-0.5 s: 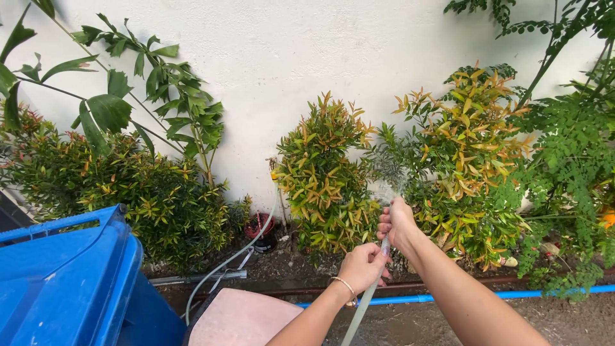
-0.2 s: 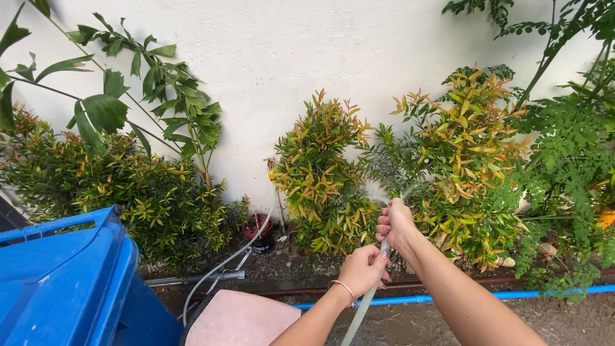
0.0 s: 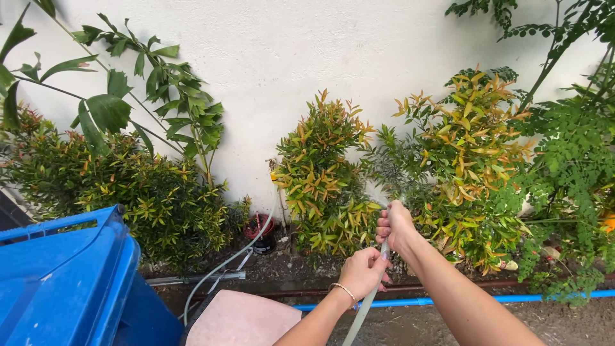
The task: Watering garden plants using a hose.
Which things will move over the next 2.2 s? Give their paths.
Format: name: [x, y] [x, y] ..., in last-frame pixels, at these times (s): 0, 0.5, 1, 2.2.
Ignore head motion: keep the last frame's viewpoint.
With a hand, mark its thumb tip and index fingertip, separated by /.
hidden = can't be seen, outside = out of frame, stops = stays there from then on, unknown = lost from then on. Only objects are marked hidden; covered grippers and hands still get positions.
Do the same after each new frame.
pale green garden hose: [370, 295] [373, 274] [372, 265] [365, 266]
left hand: [386, 259]/[387, 266] [375, 261]/[376, 275] [369, 274]/[370, 285] [366, 220]/[371, 233]
right hand: [389, 204]/[387, 213] [381, 199]/[379, 210] [379, 189]/[377, 200] [372, 184]/[368, 194]

